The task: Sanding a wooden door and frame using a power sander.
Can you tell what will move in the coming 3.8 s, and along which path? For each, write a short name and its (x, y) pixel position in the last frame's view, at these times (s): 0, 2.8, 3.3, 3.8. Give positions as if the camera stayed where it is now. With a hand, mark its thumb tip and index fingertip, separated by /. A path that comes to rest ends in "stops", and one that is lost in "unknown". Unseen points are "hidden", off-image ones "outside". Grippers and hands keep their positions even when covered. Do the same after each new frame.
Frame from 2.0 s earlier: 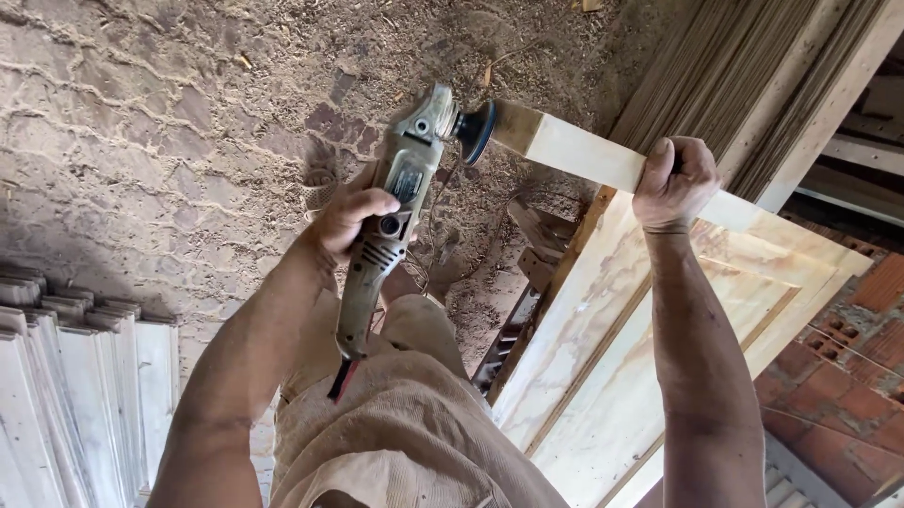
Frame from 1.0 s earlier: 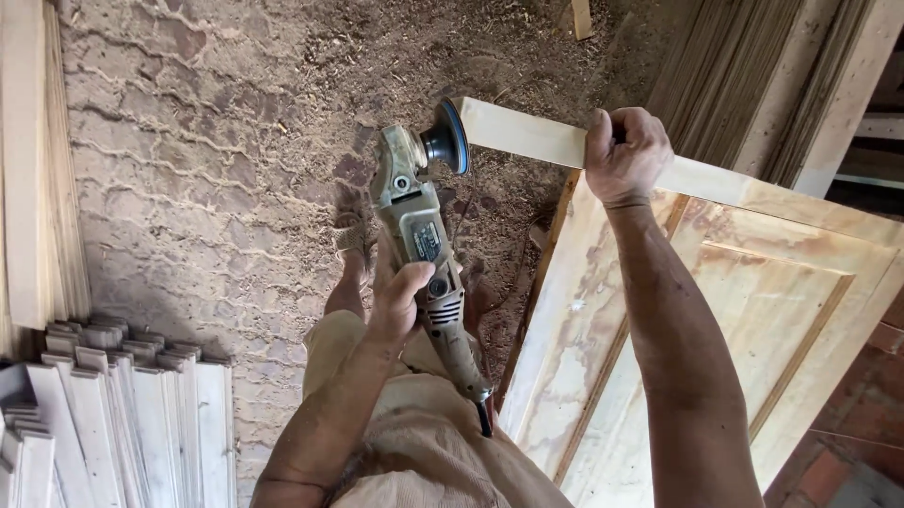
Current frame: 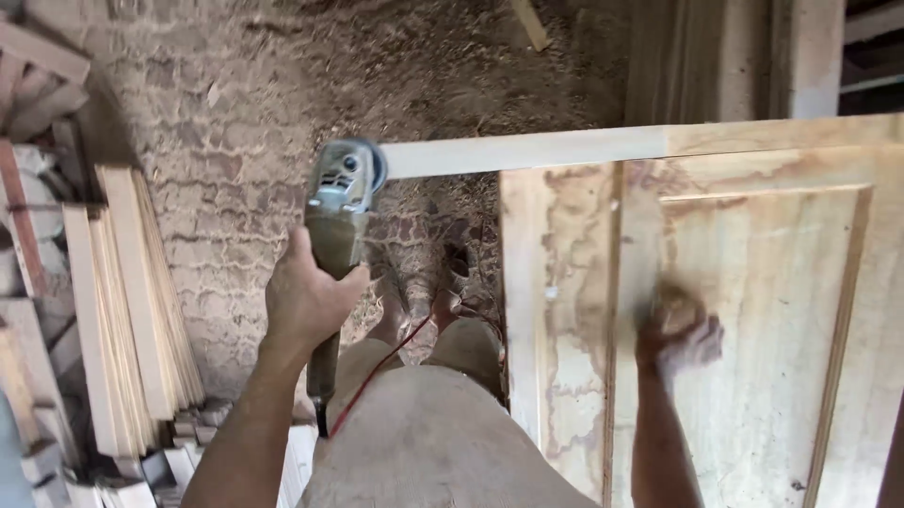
olive power sander with round pad and red cord: (336, 237) outside outside outside
left hand: (362, 276)/(321, 248) outside unknown

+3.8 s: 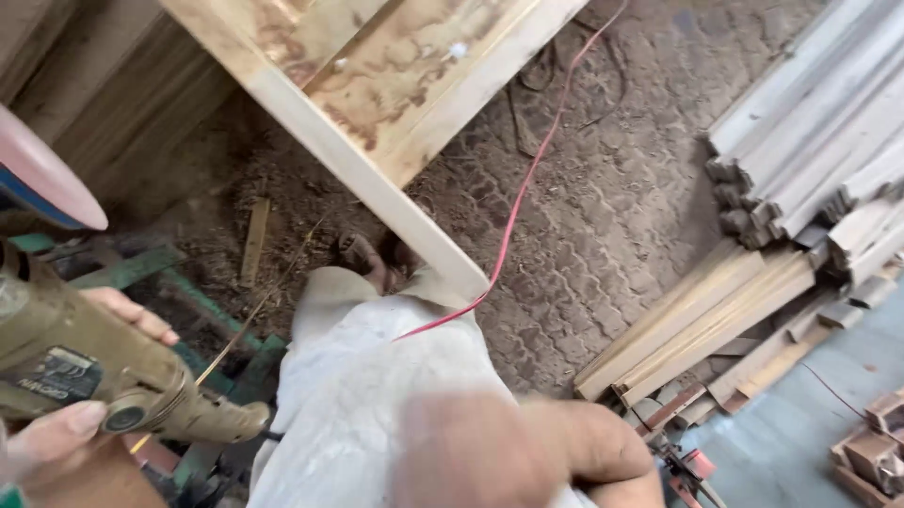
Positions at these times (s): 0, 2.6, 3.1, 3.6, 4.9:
olive power sander with round pad and red cord: (71, 360) (192, 323) (191, 333) (124, 294) (198, 215)
left hand: (91, 408)/(123, 306) (241, 352)/(182, 312) (241, 353)/(177, 322) (182, 318)/(97, 279) (186, 259)/(151, 193)
right hand: (449, 419)/(411, 471) (520, 464)/(500, 445) unknown

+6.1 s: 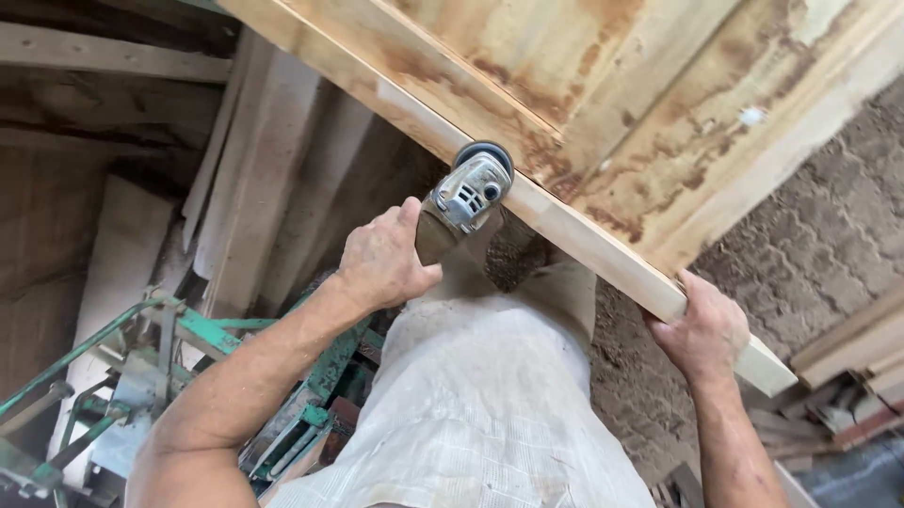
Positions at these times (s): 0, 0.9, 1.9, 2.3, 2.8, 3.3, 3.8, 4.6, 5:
olive power sander with round pad and red cord: (446, 226) (468, 234) (345, 172) (443, 240) (368, 178) (256, 114) (433, 220) (325, 130) (299, 104)
left hand: (433, 265)/(412, 217) (463, 283)/(432, 224) (364, 216)/(311, 150) (454, 286)/(414, 235) (364, 218)/(332, 180) (271, 144)/(213, 105) (445, 264)/(410, 213) (333, 158)/(296, 128) (309, 139)/(260, 90)
right hand: (658, 297)/(679, 272) (651, 293)/(682, 261) (638, 282)/(668, 251) (634, 273)/(663, 237) (643, 280)/(666, 257) (647, 281)/(668, 260) (641, 274)/(673, 243) (645, 272)/(675, 249) (644, 263)/(662, 246)

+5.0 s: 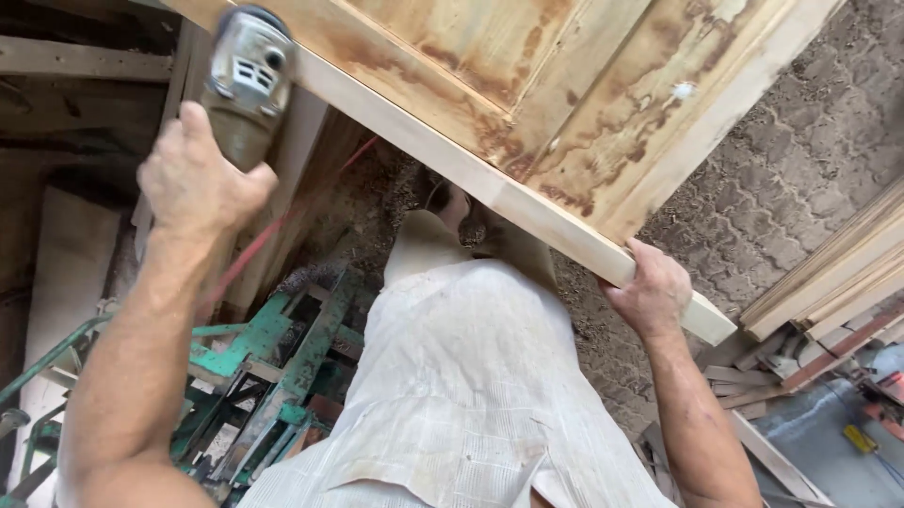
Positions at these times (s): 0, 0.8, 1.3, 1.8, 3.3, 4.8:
olive power sander with round pad and red cord: (240, 127) (386, 201) (248, 106) (311, 136) (118, 22) (149, 103)
left hand: (255, 161)/(196, 115) (386, 232)/(357, 198) (260, 139)/(199, 98) (312, 171)/(280, 135) (73, 60)/(162, 79) (202, 216)/(171, 216)
right hand: (610, 258)/(625, 240) (607, 263)/(631, 237) (611, 251)/(637, 221) (530, 229)/(552, 192) (51, 20)/(90, 13) (75, 108)/(99, 66)

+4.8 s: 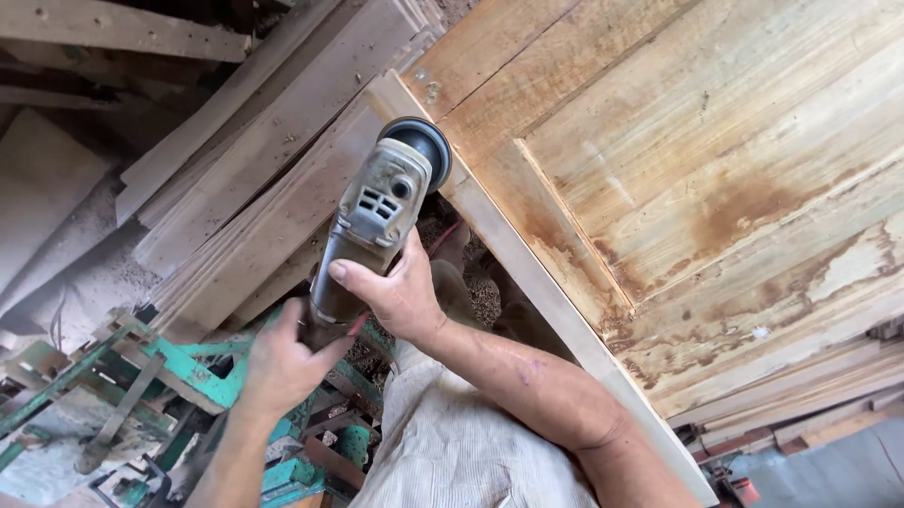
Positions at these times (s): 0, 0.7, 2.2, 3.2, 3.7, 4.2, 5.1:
olive power sander with round pad and red cord: (364, 240) (353, 183) (359, 221) (479, 287) (479, 274) (509, 316) (488, 285)
left hand: (350, 343)/(311, 326) (333, 315)/(344, 349) (320, 322)/(321, 355) (427, 373)/(406, 383) (432, 365)/(404, 383) (448, 393)/(417, 407) (439, 376)/(404, 391)
right hand: (339, 272)/(361, 221) (302, 211)/(342, 174) (308, 243)/(344, 200) (463, 304)/(473, 271) (464, 287)/(474, 255) (491, 308)/(507, 289) (469, 298)/(478, 267)

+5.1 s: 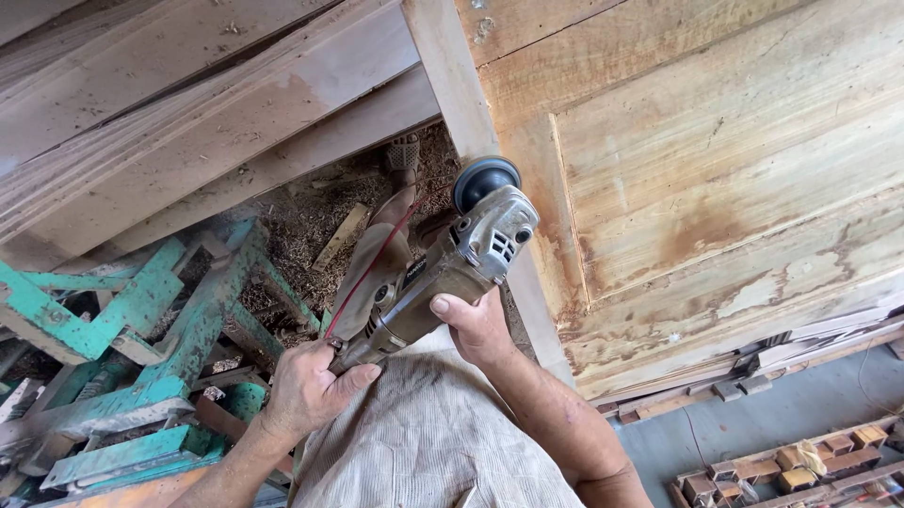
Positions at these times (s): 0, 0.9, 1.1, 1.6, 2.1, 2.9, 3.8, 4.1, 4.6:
olive power sander with round pad and red cord: (441, 279) (435, 281) (432, 281) (466, 352) (465, 307) (470, 373) (660, 479) (674, 492) (694, 482)
left hand: (374, 373)/(321, 387) (365, 379)/(314, 391) (365, 380)/(311, 396) (379, 425)/(340, 432) (388, 383)/(345, 397) (385, 450)/(340, 462) outside outside/(584, 507) outside/(614, 503)
right hand: (438, 305)/(437, 262) (431, 306)/(432, 264) (429, 310)/(428, 268) (460, 366)/(460, 328) (457, 329)/(455, 294) (483, 419)/(478, 387) (673, 496)/(659, 447) (691, 506)/(679, 465) (702, 477)/(685, 453)

